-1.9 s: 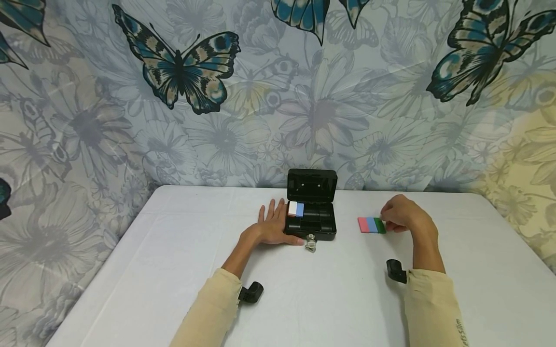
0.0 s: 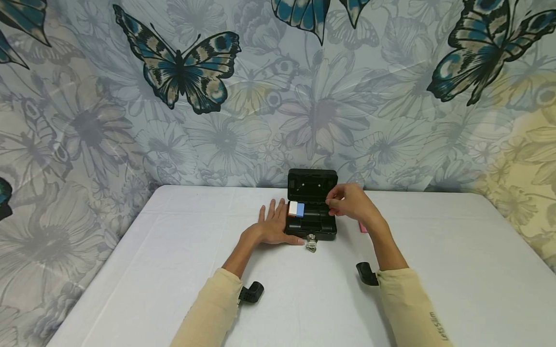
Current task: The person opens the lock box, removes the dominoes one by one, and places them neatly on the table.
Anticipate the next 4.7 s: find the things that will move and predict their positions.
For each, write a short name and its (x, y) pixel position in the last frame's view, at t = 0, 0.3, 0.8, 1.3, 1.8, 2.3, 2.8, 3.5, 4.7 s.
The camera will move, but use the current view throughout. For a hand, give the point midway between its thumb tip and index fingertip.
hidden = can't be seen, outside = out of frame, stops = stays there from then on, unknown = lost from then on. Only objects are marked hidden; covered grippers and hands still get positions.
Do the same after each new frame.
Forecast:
blue domino: (301, 209) (301, 209) (301, 209) (301, 209) (301, 209) (300, 208) (301, 209) (306, 205) (311, 202)
right hand: (335, 203) (329, 201) (316, 207) (312, 208) (308, 209) (307, 209) (309, 209) (313, 204) (319, 200)

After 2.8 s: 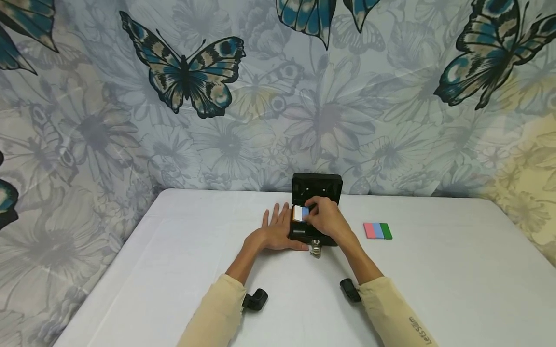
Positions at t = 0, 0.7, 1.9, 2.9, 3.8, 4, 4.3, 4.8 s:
blue domino: (305, 213) (310, 209) (316, 206) (318, 204) (327, 202) (329, 201) (332, 200) (339, 198)
right hand: (313, 213) (318, 208) (323, 205) (326, 203) (334, 199) (336, 199) (339, 197) (347, 194)

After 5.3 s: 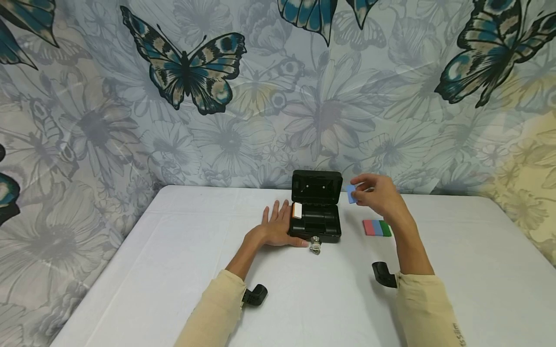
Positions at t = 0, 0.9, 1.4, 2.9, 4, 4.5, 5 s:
blue domino: (352, 194) (365, 194) (370, 194) (377, 195) (388, 197) (393, 202) (395, 209)
right hand: (359, 190) (372, 190) (378, 189) (385, 191) (398, 194) (405, 199) (407, 204)

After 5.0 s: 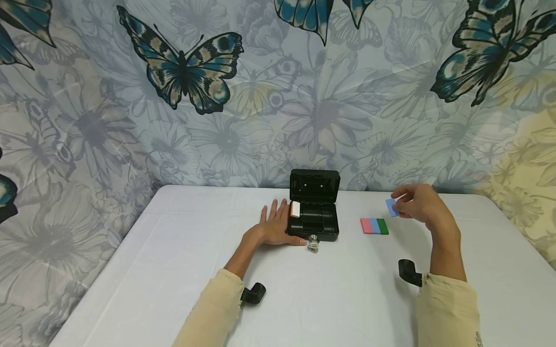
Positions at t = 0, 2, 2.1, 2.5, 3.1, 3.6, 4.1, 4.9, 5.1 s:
blue domino: (393, 207) (391, 226) stops
right hand: (404, 203) (403, 223) (403, 223) (403, 221) (397, 212) (384, 206) (362, 205) (332, 203) (324, 203)

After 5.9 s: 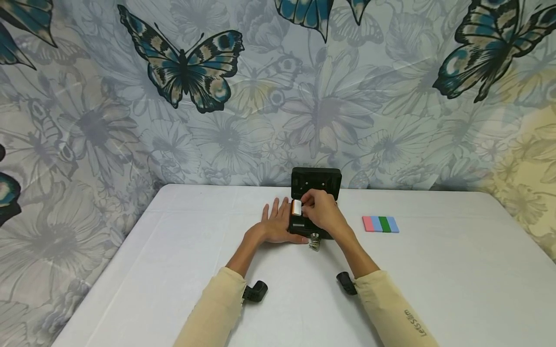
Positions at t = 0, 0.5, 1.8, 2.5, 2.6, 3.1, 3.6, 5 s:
white domino: (297, 206) (297, 206) (303, 199) (320, 192) (322, 192) (329, 192) (333, 191) (345, 187)
right hand: (310, 206) (304, 204) (313, 196) (324, 193) (326, 193) (333, 190) (339, 187) (355, 184)

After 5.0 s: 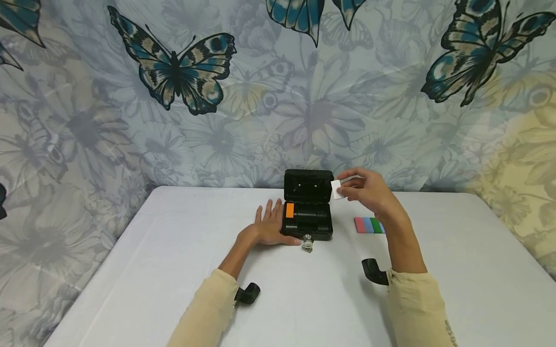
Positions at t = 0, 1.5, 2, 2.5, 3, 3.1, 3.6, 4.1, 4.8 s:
white domino: (337, 189) (353, 186) (367, 188) (378, 190) (389, 198) (390, 199) (395, 213) (395, 223) (392, 225)
right hand: (346, 186) (362, 182) (376, 184) (388, 186) (400, 194) (401, 196) (410, 210) (408, 218) (404, 223)

